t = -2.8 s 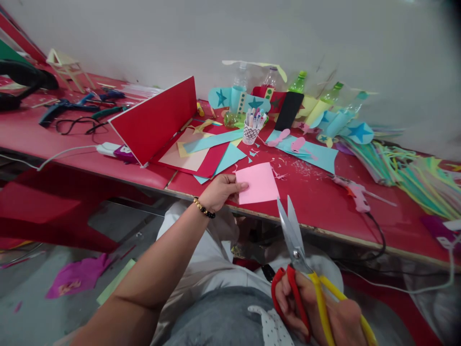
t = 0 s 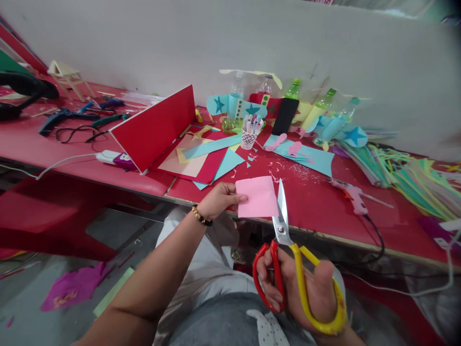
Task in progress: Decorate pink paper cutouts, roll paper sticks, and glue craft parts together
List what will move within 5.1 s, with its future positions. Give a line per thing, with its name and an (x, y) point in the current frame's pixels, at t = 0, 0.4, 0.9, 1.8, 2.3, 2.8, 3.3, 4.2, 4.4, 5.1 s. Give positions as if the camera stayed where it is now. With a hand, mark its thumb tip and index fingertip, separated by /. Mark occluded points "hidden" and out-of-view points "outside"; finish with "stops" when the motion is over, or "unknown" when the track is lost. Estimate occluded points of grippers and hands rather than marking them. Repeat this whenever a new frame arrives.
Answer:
red and yellow scissors: (286, 248) (283, 237) (282, 239) (295, 202) (303, 184) (300, 178) (308, 172) stops
pink paper square: (256, 197) (257, 196) (256, 195) (256, 197) (251, 193) (242, 195) (237, 191) (233, 190) (232, 192) (268, 179)
left hand: (249, 199)/(245, 202) (250, 200)/(247, 201) (250, 199)/(244, 201) (250, 197)/(248, 198) (242, 195)/(243, 194) (236, 193)/(240, 193) (233, 191)/(236, 192) (231, 190)/(229, 198) (230, 191)/(228, 199) (262, 180)/(261, 180)
right hand: (337, 264)/(272, 268) (330, 251)/(273, 257) (320, 249)/(276, 261) (294, 206)/(301, 204) (301, 191)/(308, 191) (301, 184)/(306, 181) (246, 157)/(250, 150) (246, 222)/(237, 198) (277, 268)/(259, 228) (297, 180)/(294, 194)

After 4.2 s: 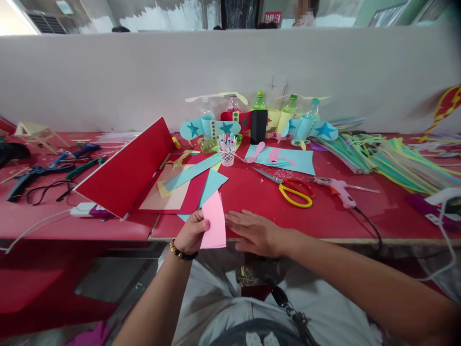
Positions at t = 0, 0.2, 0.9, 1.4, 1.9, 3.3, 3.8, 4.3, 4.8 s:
pink paper square: (214, 222) (213, 224) (249, 200) (252, 175) (252, 177) (251, 180) stops
pink paper square: hidden hidden (249, 203) (236, 203) stops
left hand: (210, 223)/(212, 230) (209, 224)/(211, 232) (242, 203)/(243, 201) (236, 182)/(231, 177) (249, 168)/(249, 175) (249, 163)/(248, 169) (251, 168)/(251, 169) stops
right hand: (237, 250)/(224, 225) (275, 299)/(250, 255) (275, 196)/(276, 209) (256, 165)/(262, 169) (256, 169)/(258, 169) (258, 170)/(253, 167) stops

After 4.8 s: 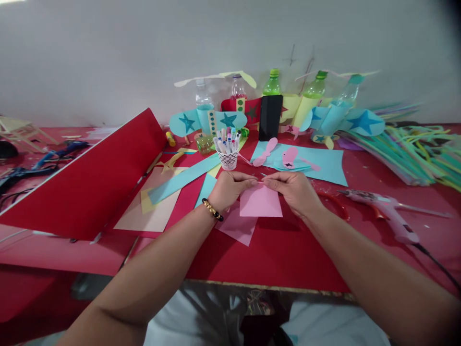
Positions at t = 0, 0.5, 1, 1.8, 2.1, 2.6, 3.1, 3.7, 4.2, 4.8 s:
right hand: (265, 181)/(262, 180) (264, 183)/(260, 183) (264, 183)/(260, 183) (265, 183)/(263, 186) stops

